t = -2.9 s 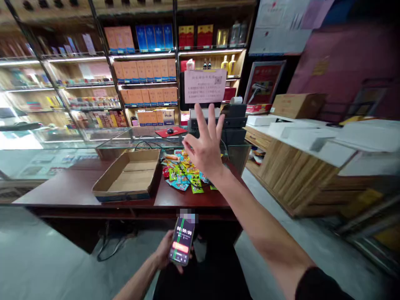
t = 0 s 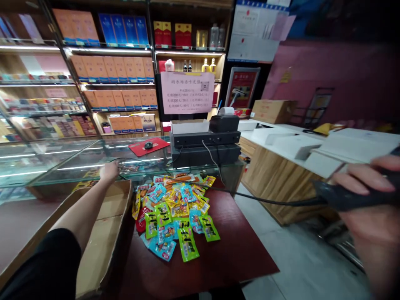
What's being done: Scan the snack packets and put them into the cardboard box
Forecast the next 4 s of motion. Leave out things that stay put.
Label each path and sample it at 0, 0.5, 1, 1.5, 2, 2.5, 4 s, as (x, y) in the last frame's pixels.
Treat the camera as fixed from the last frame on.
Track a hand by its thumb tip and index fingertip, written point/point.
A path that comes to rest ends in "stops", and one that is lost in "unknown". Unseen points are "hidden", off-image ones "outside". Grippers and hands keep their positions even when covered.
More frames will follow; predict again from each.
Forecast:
gray corded barcode scanner: hidden hidden (374, 254) (269, 191) (289, 190) hidden (173, 192)
left hand: (123, 160)/(119, 168) (179, 131)/(204, 139) (238, 282)/(236, 279) (188, 223)/(193, 218) (211, 217)/(214, 216) (203, 191)/(201, 187) (149, 185)/(147, 183)

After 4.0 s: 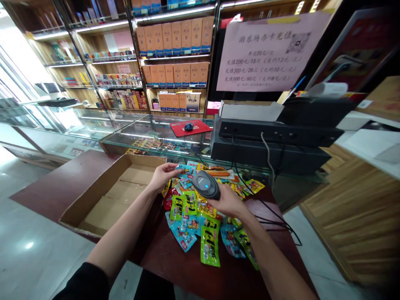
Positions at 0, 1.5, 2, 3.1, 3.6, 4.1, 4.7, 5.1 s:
gray corded barcode scanner: (206, 185) (222, 178) (227, 179) (208, 185) (210, 185) (223, 181) (235, 183) (231, 185)
blue snack packet: (186, 170) (126, 212) stops
blue snack packet: hidden hidden (190, 173) (184, 168) (172, 167) (120, 196) stops
left hand: (182, 170)/(179, 167) (185, 173)/(182, 170) (192, 180)/(194, 170) (182, 167)/(180, 163) (168, 164)/(166, 160) (132, 173)/(129, 168) (209, 191)/(203, 184) (200, 190)/(197, 183)
right hand: (207, 198)/(205, 191) (220, 193)/(217, 185) (229, 193)/(223, 184) (213, 200)/(209, 193) (215, 200)/(209, 191) (224, 195)/(219, 186) (238, 199)/(230, 186) (235, 201)/(227, 191)

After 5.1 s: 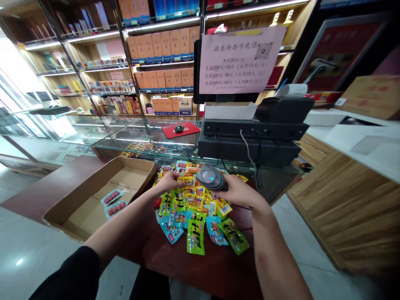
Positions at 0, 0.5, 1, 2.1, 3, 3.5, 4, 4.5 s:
gray corded barcode scanner: (211, 178) (192, 186) (191, 187) (207, 178) (206, 180) (205, 180) (201, 182) (185, 186)
yellow snack packet: (186, 180) (168, 175) (165, 173) (122, 199) stops
yellow snack packet: hidden hidden hidden hidden (183, 176) (181, 172) (156, 169) (135, 186)
left hand: (187, 185)/(184, 180) (167, 179)/(167, 175) (162, 178)/(162, 174) (177, 182)/(174, 181) (186, 181)/(181, 175) (184, 175)/(182, 170) (157, 171)/(156, 167) (134, 175)/(136, 170)
right hand: (215, 192)/(208, 183) (197, 200)/(191, 191) (196, 200)/(190, 190) (210, 192)/(204, 184) (211, 194)/(203, 184) (209, 194)/(201, 184) (204, 196)/(198, 186) (187, 202)/(182, 190)

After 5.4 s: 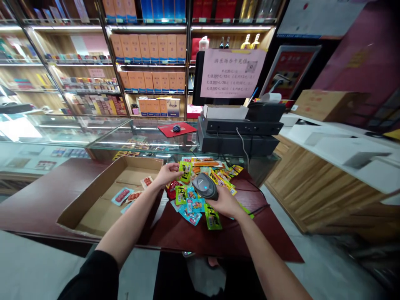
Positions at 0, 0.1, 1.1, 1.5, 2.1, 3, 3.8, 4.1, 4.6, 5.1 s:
gray corded barcode scanner: (204, 187) (202, 185) (201, 176) (193, 175) (222, 177) (227, 186) (199, 188) (200, 188) (196, 186) (203, 184)
green snack packet: (186, 172) (184, 170) (172, 161) (128, 192) stops
yellow snack packet: hidden hidden hidden hidden hidden (204, 185) (180, 173) (182, 174) (151, 167) (115, 195)
left hand: (186, 174)/(182, 169) (185, 173)/(181, 167) (172, 163)/(168, 160) (130, 164)/(127, 160) (194, 175)/(190, 170) (203, 191)/(205, 184) (180, 173)/(177, 172) (179, 175)/(177, 172) (147, 168)/(145, 166) (145, 169)/(142, 165)
right hand: (206, 199)/(203, 191) (204, 197)/(201, 189) (200, 188)/(197, 179) (193, 187)/(191, 180) (221, 188)/(218, 181) (226, 198)/(224, 189) (200, 200)/(196, 190) (200, 199)/(197, 189) (198, 198)/(195, 189) (205, 195)/(203, 188)

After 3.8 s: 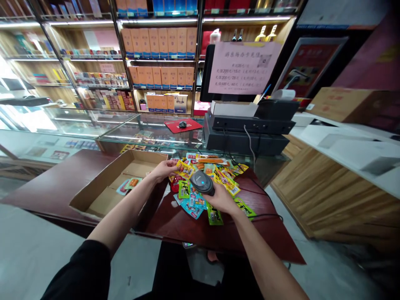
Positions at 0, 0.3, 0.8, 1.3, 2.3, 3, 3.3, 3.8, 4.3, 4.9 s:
gray corded barcode scanner: (202, 183) (202, 183) (199, 181) (207, 179) (241, 191) (202, 192) (200, 193) (201, 192) (190, 189) (234, 194)
yellow snack packet: (184, 168) (185, 169) (156, 161) (121, 185) stops
yellow snack packet: hidden hidden hidden hidden (212, 178) (183, 175) (183, 176) (169, 168) (144, 189) (144, 189)
left hand: (183, 168)/(181, 167) (183, 169)/(181, 167) (152, 161)/(151, 159) (150, 162)/(148, 158) (210, 182)/(211, 173) (187, 175)/(183, 170) (185, 176)/(182, 170) (170, 168)/(167, 164) (140, 163)/(139, 159) (217, 192)/(216, 186)
right hand: (202, 194)/(199, 185) (202, 194)/(200, 184) (200, 193)/(198, 184) (207, 191)/(206, 183) (241, 204)/(238, 194) (203, 204)/(201, 195) (202, 204)/(198, 195) (202, 203)/(199, 195) (192, 201)/(189, 192) (234, 206)/(231, 197)

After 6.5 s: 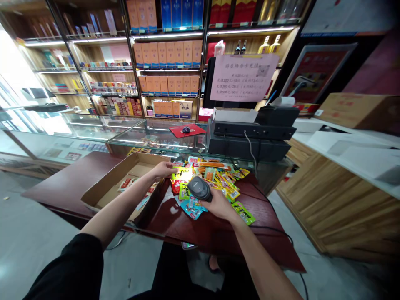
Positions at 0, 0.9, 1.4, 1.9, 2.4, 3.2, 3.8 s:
gray corded barcode scanner: (199, 188) (183, 186) (220, 187) (244, 193) (244, 195) (219, 193) (213, 194)
green snack packet: (182, 174) (143, 174) stops
left hand: (181, 172)/(178, 170) (143, 161)/(141, 160) (197, 172)/(194, 169) (222, 195)/(219, 190) (218, 199)/(220, 193) (196, 181)/(194, 174) (195, 180)/(191, 174)
right hand: (200, 201)/(197, 190) (184, 198)/(182, 190) (220, 199)/(217, 189) (244, 205)/(241, 196) (245, 207)/(241, 196) (220, 205)/(217, 195) (215, 205)/(213, 197)

